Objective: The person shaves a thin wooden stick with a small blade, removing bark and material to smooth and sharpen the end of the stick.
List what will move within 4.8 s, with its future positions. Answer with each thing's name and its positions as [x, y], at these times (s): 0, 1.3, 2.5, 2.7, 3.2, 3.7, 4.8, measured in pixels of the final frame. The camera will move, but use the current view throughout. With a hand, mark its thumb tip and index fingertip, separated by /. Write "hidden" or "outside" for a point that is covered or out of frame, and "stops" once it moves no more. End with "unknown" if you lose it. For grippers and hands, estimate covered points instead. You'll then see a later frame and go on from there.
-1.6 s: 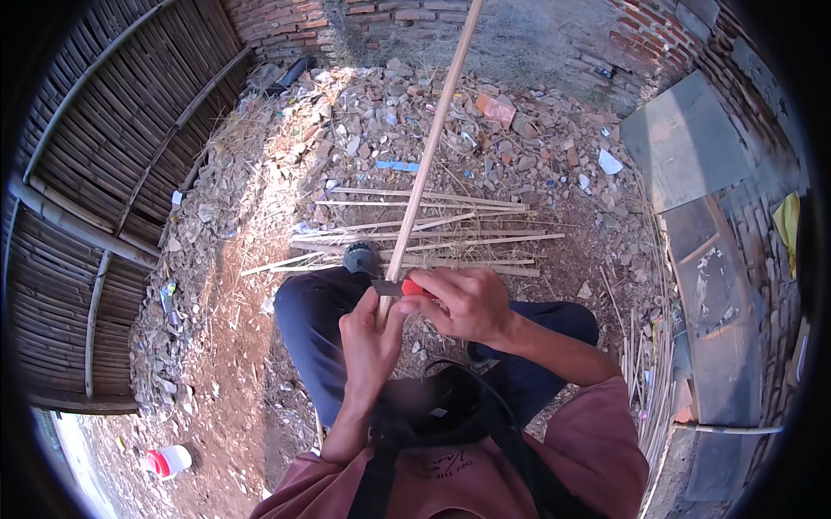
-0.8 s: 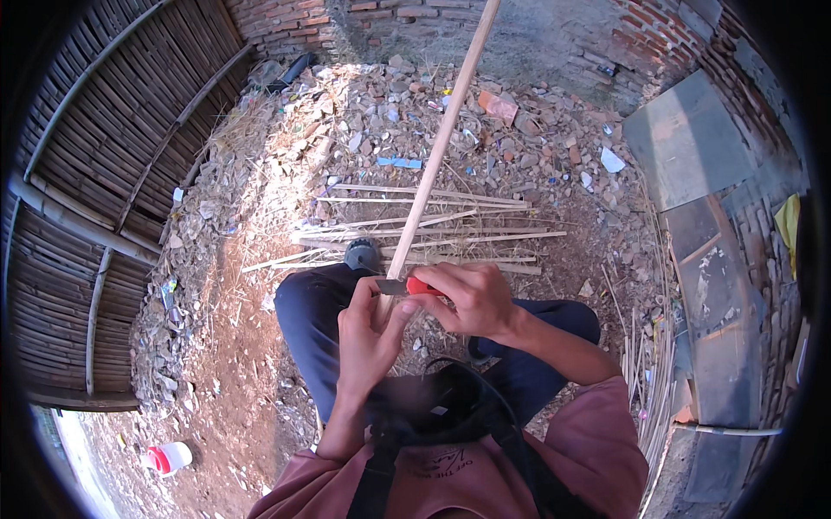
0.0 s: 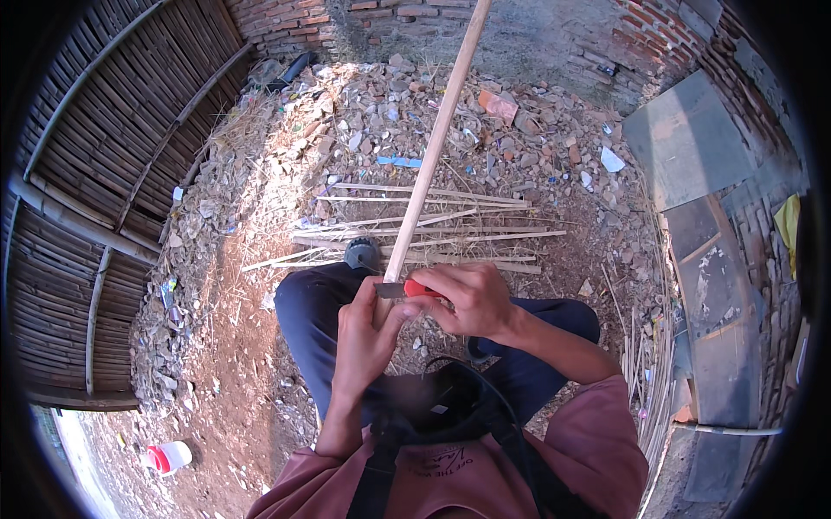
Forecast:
long bamboo stick: [409, 226] [414, 226] [421, 222] [424, 224] [434, 266] [441, 230] [438, 223]
red utility knife: [421, 289] [424, 281] [447, 242] [461, 217] [548, 133] [501, 192] [467, 243]
left hand: [416, 300]/[399, 288] [417, 289]/[401, 294] [407, 299]/[389, 320] [408, 306]/[390, 326] [393, 363]/[378, 375] [387, 329]/[390, 355] [419, 291]/[426, 288]
right hand: [412, 299]/[413, 282] [407, 298]/[418, 271] [431, 253]/[437, 231] [446, 223]/[451, 205] [540, 128]/[538, 131] [480, 180]/[459, 174] [449, 255]/[457, 243]

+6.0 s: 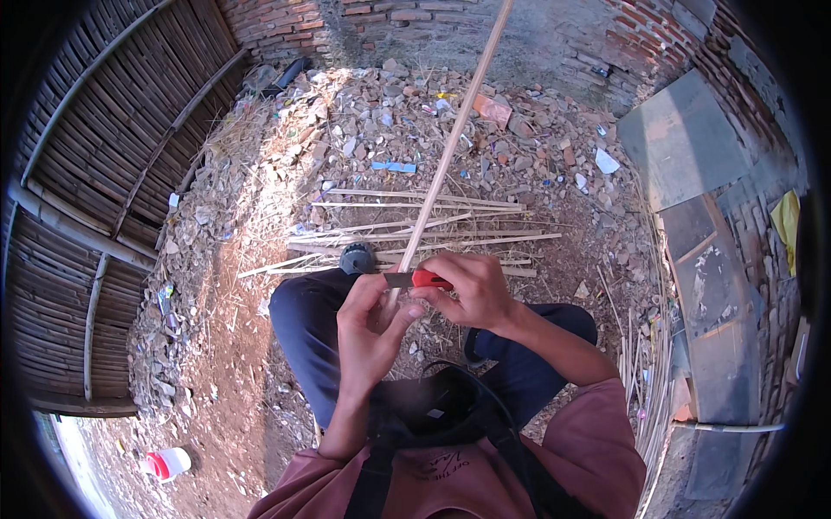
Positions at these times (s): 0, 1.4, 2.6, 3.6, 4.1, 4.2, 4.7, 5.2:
long bamboo stick: [419, 227] [421, 228] [423, 235] [423, 238] [433, 284] [416, 281] [394, 237] [422, 267]
red utility knife: [428, 279] [425, 283] [428, 271] [488, 188] [588, 144] [593, 154] [528, 201] [491, 213]
left hand: [415, 305]/[401, 274] [416, 303]/[411, 287] [415, 286]/[396, 292] [394, 304]/[389, 284] [372, 360]/[371, 345] [358, 364]/[355, 351] [358, 332]/[362, 326] [385, 330]/[382, 322]
right hand: [411, 297]/[423, 275] [414, 298]/[421, 279] [413, 284]/[428, 259] [473, 189]/[480, 180] [582, 134]/[577, 136] [584, 140]/[579, 148] [513, 213]/[531, 206] [481, 225]/[490, 208]

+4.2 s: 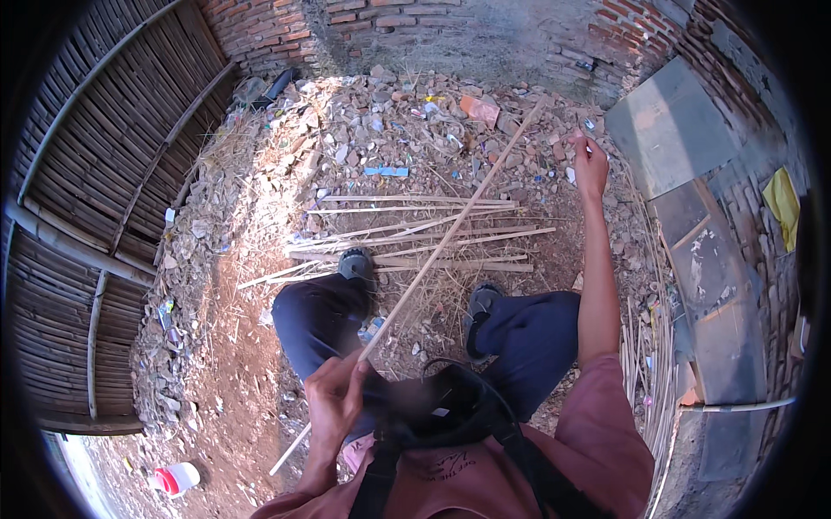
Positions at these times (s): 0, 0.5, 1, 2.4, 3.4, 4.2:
long bamboo stick: [418, 278] [395, 236] [424, 265] [455, 233] [422, 222] [404, 225]
red utility knife: [586, 147] [524, 196] [488, 209] [527, 181] [422, 282] [490, 217]
left hand: [365, 362]/[362, 350] [364, 331]/[367, 326] [390, 328]/[386, 321] [413, 330]/[405, 317] [420, 299]/[405, 287] [430, 304]/[391, 276]
right hand: [575, 133]/[571, 142] [510, 209]/[527, 201] [479, 221]/[487, 204] [489, 179]/[483, 165] [418, 295]/[413, 266] [503, 186]/[489, 205]

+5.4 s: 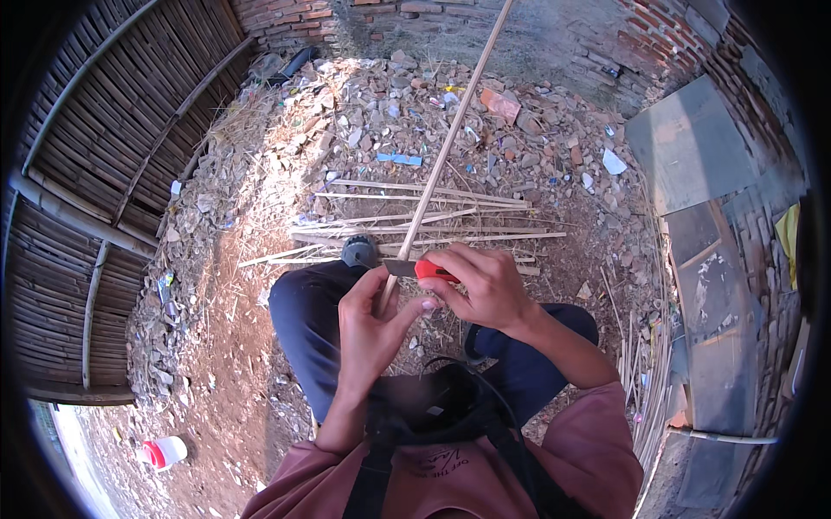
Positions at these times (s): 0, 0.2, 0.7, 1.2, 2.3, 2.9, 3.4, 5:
left hand: [429, 302]/[408, 273] [427, 290]/[397, 293] [421, 285]/[401, 283] [417, 287]/[400, 281] [419, 284]/[399, 280] [404, 278]/[396, 272] [402, 286]/[386, 264] [417, 287]/[404, 271]

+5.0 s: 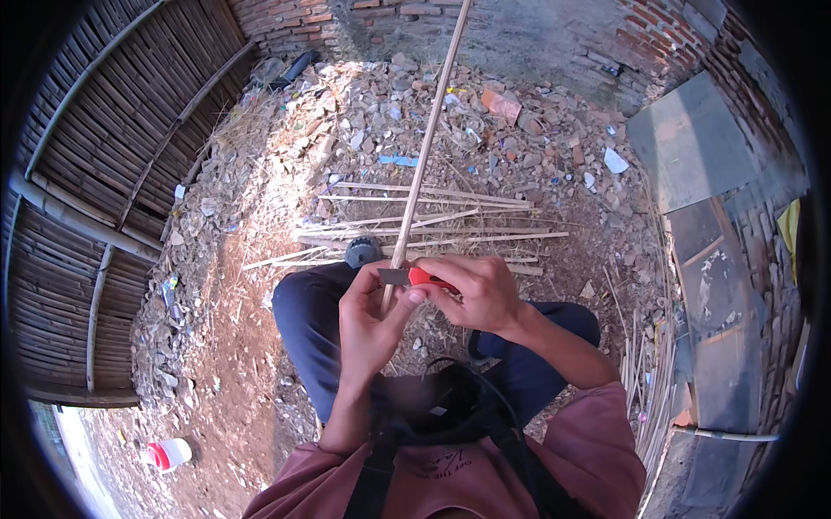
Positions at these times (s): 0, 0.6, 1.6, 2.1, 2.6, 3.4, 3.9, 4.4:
long bamboo stick: [406, 224] [411, 226] [410, 223] [402, 228] [444, 224] [417, 223] stops
red utility knife: [426, 278] [422, 282] [427, 268] [419, 279] [471, 228] [448, 246] [421, 282] [418, 281]
left hand: [418, 286]/[405, 270] [419, 293]/[418, 274] [416, 278]/[415, 268] [422, 294]/[411, 249] [430, 290]/[437, 254] [427, 304]/[417, 285] [423, 300]/[410, 251] [421, 293]/[412, 252]
right hand: [419, 288]/[418, 265] [416, 294]/[415, 271] [419, 281]/[423, 256] [416, 293]/[414, 269] [438, 236]/[429, 225] [437, 257]/[438, 242] [413, 296]/[418, 274] [417, 292]/[417, 271]

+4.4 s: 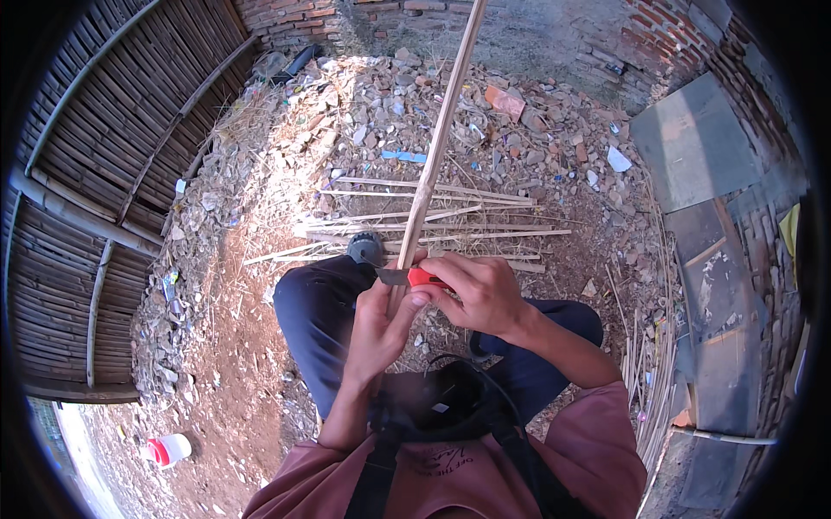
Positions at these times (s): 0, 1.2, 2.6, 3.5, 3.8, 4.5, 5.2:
long bamboo stick: [417, 221] [423, 219] [417, 221] [422, 218] [421, 217] [419, 213] [475, 212]
red utility knife: [423, 278] [432, 262] [425, 277] [432, 264] [431, 261] [495, 205] [495, 216]
left hand: [427, 291]/[417, 248] [428, 280]/[420, 267] [423, 288]/[411, 257] [424, 271]/[422, 269] [424, 275]/[419, 266] [389, 293]/[387, 276] [442, 281]/[424, 250]
right hand: [421, 289]/[422, 268] [430, 265]/[439, 245] [418, 292]/[418, 266] [419, 279]/[426, 250] [422, 273]/[429, 246] [470, 206]/[462, 189] [459, 225]/[454, 215]

